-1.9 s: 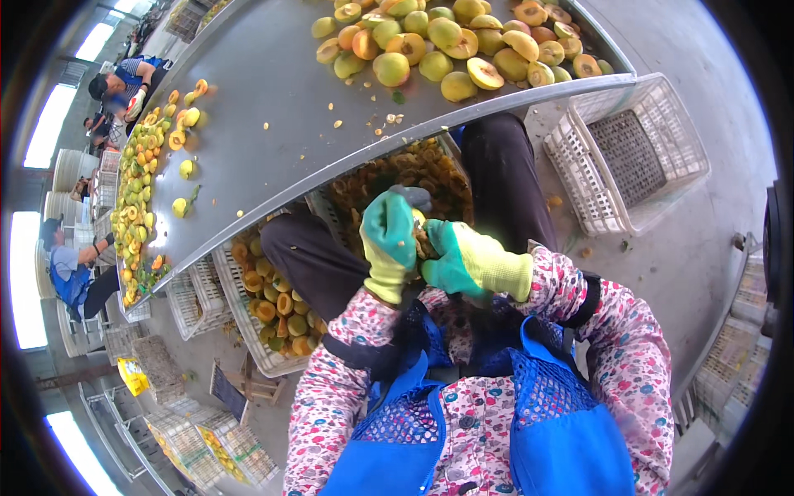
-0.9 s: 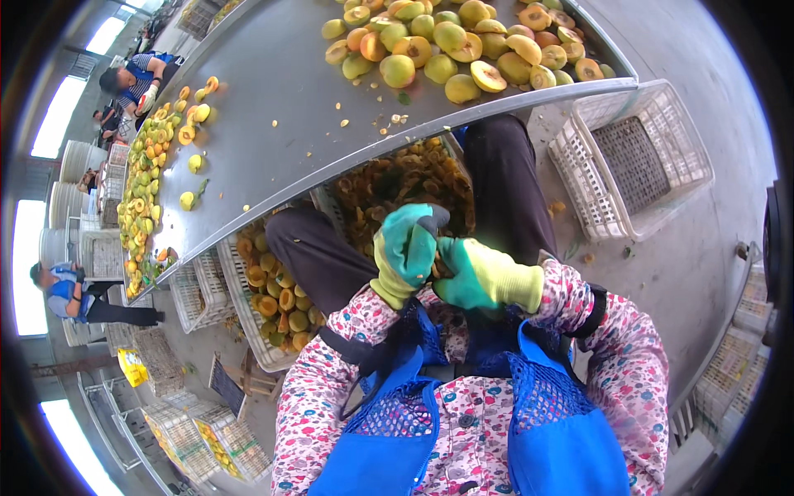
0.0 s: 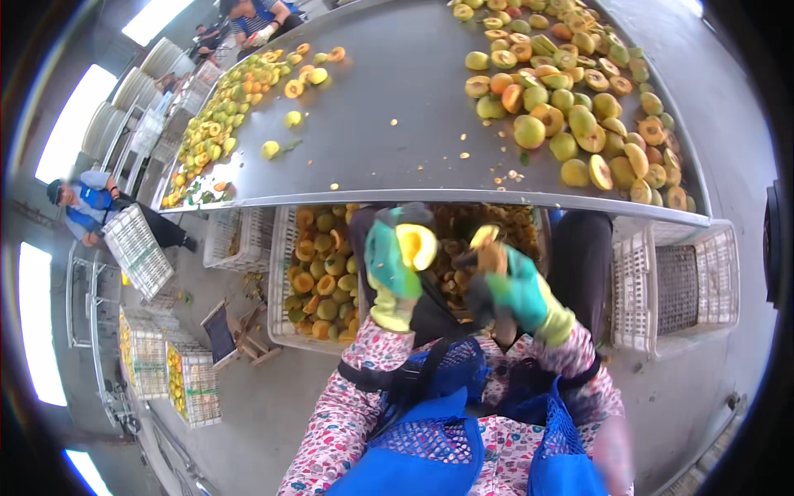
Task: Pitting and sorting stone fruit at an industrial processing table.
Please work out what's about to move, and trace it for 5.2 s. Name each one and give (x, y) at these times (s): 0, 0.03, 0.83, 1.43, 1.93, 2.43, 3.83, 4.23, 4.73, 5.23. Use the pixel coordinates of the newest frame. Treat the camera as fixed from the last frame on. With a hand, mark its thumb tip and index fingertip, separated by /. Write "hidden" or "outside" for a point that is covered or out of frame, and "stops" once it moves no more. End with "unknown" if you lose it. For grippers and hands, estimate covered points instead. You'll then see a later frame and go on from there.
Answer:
pitting tool with wrapped handle: (493, 260) (495, 248) (514, 256) (578, 247) (527, 269) (516, 265) (515, 302) (499, 294) (512, 282) (518, 290)
yellow-orange peach half: (599, 171) (599, 171) (599, 171) (541, 175) (516, 243) (526, 248) (510, 291) (472, 271) (318, 259) hidden
left hand: (404, 241)/(397, 221) (390, 246)/(382, 224) (567, 179)/(570, 160) (552, 188)/(541, 160) (507, 231)/(511, 223) (517, 230)/(524, 220) (492, 254)/(527, 270) (459, 240)/(482, 239) (318, 254)/(302, 234) (558, 183)/(562, 169)
right hand: (486, 278)/(476, 269) (496, 270)/(487, 264) (504, 270)/(500, 275) (568, 262)/(565, 252) (523, 287)/(536, 276) (513, 295)/(528, 280) (504, 339)/(505, 324) (494, 312)/(484, 313) (505, 312)/(504, 307) (510, 310)/(509, 311)

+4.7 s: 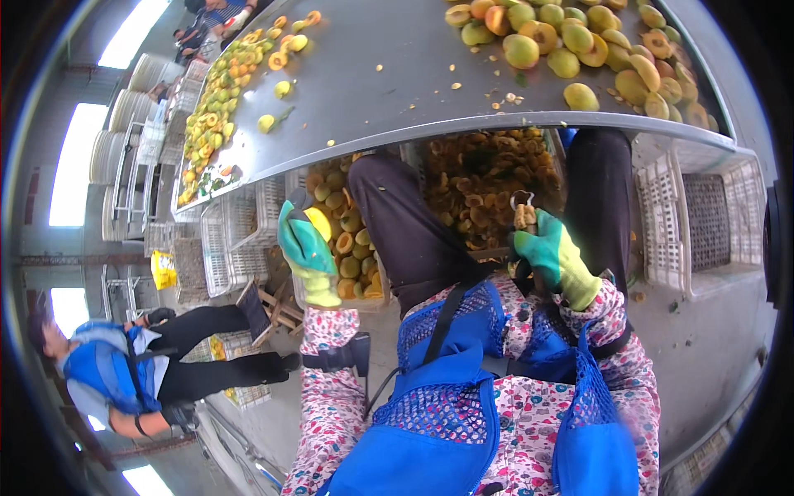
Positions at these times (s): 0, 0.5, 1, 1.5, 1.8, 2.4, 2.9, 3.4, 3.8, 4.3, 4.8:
pitting tool with wrapped handle: (524, 217) (532, 226) (558, 198) (534, 166) (534, 182) (532, 185) (542, 198) (537, 227) (535, 248) (506, 226) (530, 179)
yellow-green peach half: (581, 98) (581, 98) (535, 74) (521, 145) (533, 160) (533, 163) (534, 190) (535, 212) (535, 230) (473, 183) hidden
left hand: (316, 219)/(298, 204) (556, 101)/(557, 86) (540, 78)/(540, 64) (524, 140)/(520, 114) (523, 160)/(519, 129) (534, 151)/(540, 150) (551, 184)/(552, 167) (547, 185)/(552, 185) (553, 183)/(566, 216) (451, 154)/(463, 149) (370, 147)/(361, 132)
right hand: (521, 251)/(519, 245) (525, 248)/(526, 249) (544, 220)/(545, 208) (534, 198)/(547, 178) (533, 216)/(544, 200) (531, 226)/(540, 200) (538, 240)/(546, 223) (529, 267)/(534, 259) (539, 281)/(538, 273) (502, 250)/(489, 236) (527, 186)/(514, 190)

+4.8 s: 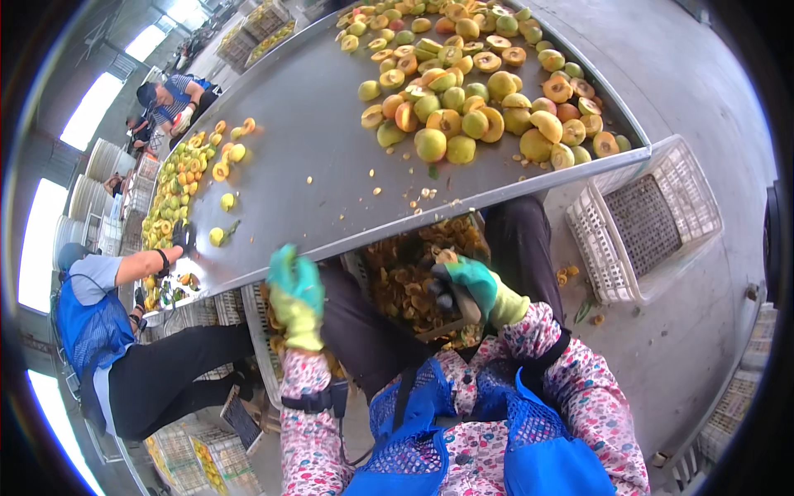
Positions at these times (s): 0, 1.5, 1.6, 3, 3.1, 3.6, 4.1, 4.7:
pitting tool with wrapped handle: (448, 264) (462, 270) (463, 266) (436, 311) (423, 309) (433, 270) (475, 301) (459, 265)
green peach half with blush: (431, 145) (457, 251) (458, 246) (426, 282) (397, 281) hidden hidden hidden
yellow-green peach half: (460, 150) (460, 150) (460, 150) (460, 150) (460, 150) (460, 150) (453, 153) (444, 253)
left hand: (308, 263)/(298, 249) (453, 246)/(454, 231) (456, 240)/(458, 228) (412, 260)/(419, 250) (387, 262)/(389, 249) (288, 282)/(277, 272) (461, 159)/(438, 142) (432, 246)/(433, 228)
right hand: (446, 271)/(437, 277) (463, 304)/(467, 283) (467, 300)/(471, 280) (428, 334)/(425, 340) (417, 333)/(416, 333) (425, 282)/(425, 289) (472, 317)/(473, 324) (456, 286)/(473, 274)

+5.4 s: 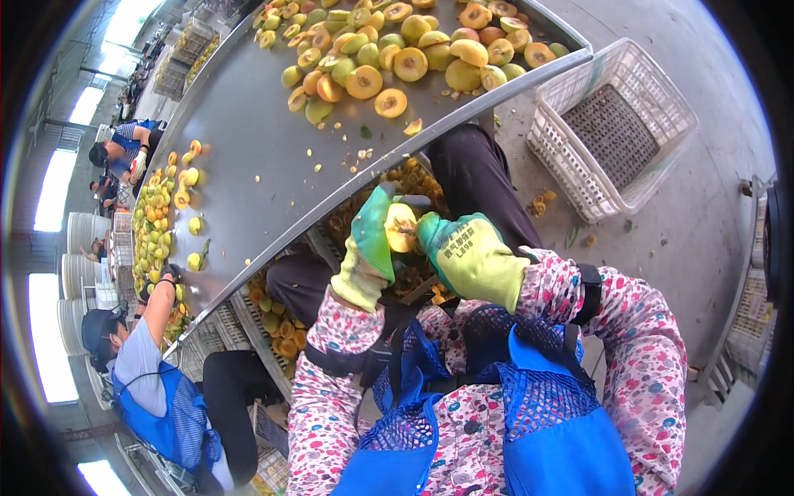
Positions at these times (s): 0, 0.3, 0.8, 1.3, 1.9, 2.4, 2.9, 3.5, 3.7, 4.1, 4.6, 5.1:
pitting tool with wrapped handle: (414, 231) (416, 249) (412, 242) (405, 248) (388, 256) (434, 243) (423, 174) (401, 204) (402, 225) (410, 251) (397, 272) (369, 273)
yellow-green peach half: (399, 227) (398, 239) (398, 242) (390, 235) (295, 284) hidden hidden hidden hidden hidden hidden hidden
peach half with pit: (391, 103) (391, 103) (391, 103) (391, 103) (391, 103) (390, 102) (399, 157) (385, 194) (380, 203) (400, 234) (383, 260) (336, 263)
left hand: (379, 186)/(411, 188) (387, 198)/(414, 209) (387, 203)/(410, 216) (364, 207)/(382, 200) (288, 283)/(280, 271) (382, 107)/(364, 84) (396, 149)/(387, 125) (380, 182)/(374, 168) (381, 187)/(379, 175) (386, 206)/(410, 214) (363, 228)/(365, 226) (301, 248)/(337, 230)
right hand: (446, 262)/(436, 238) (424, 266)/(428, 245) (438, 279)/(430, 260) (412, 272)/(407, 280) (403, 272)/(407, 264) (434, 268)/(437, 264) (429, 198)/(433, 175) (424, 242)/(418, 218) (411, 260)/(416, 239) (417, 279)/(418, 276) (399, 293)/(403, 298) (378, 295)/(377, 292)

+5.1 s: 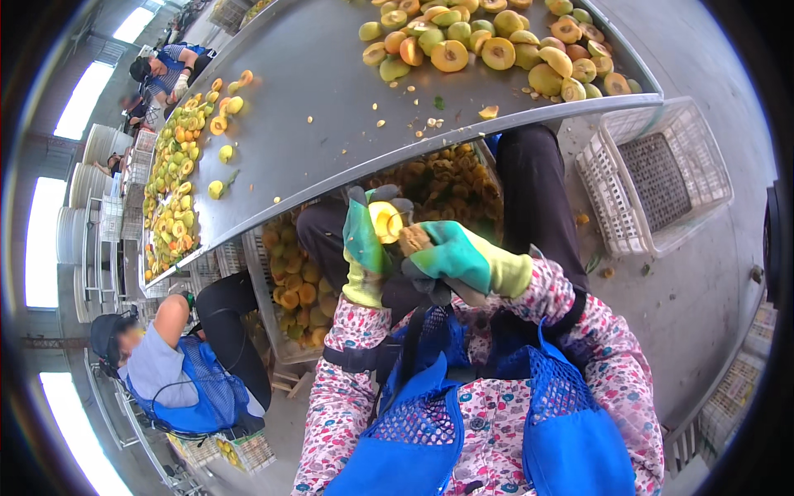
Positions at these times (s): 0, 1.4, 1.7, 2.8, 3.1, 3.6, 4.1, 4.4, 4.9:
pitting tool with wrapped handle: (416, 241) (446, 231) (473, 176) (467, 219) (465, 231) (464, 236) (462, 241) (461, 245) (468, 225)
yellow peach half: hidden (399, 95) (412, 146) (461, 201) (476, 219) (448, 232) (425, 242) (398, 208) hidden
left hand: (352, 198)/(389, 191) (406, 105)/(401, 81) (397, 126)/(401, 110) (465, 176)/(463, 154) (464, 204)/(481, 205) (428, 233)/(438, 197) (424, 217)/(419, 190) (383, 185)/(380, 173) (291, 224)/(279, 214)
right hand: (420, 265)/(418, 263) (444, 238)/(440, 245) (464, 202)/(466, 193) (460, 239)/(461, 235) (457, 271)/(457, 261) (438, 274)/(442, 281) (431, 295)/(430, 290) (466, 270)/(456, 268) (466, 243)/(468, 240)

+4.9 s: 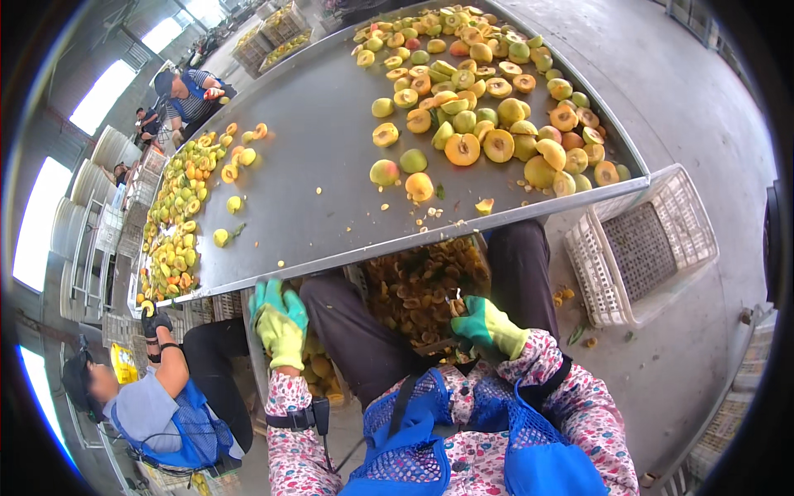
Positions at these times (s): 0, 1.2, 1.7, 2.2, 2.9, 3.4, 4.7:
pitting tool with wrapped handle: (458, 306) (440, 270) (453, 270) (445, 289) (448, 310) (440, 321) (437, 261)
orange peach half: (419, 187) (433, 261) (456, 263) (442, 285) (450, 293) (288, 311) hidden
red-green peach half: (385, 172) (385, 172) (385, 172) (385, 172) (385, 172) (385, 172) (393, 242)
left hand: (293, 290)/(282, 278) (428, 260)/(423, 240) (453, 246)/(452, 257) (448, 248)/(453, 269) (440, 265)/(455, 267) (270, 308)/(266, 295) (370, 227)/(395, 209)
right hand: (455, 323)/(456, 319) (443, 304)/(451, 266) (462, 299)/(462, 288) (452, 317)/(454, 301) (450, 330)/(444, 338) (437, 337)/(442, 342) (436, 279)/(448, 263)

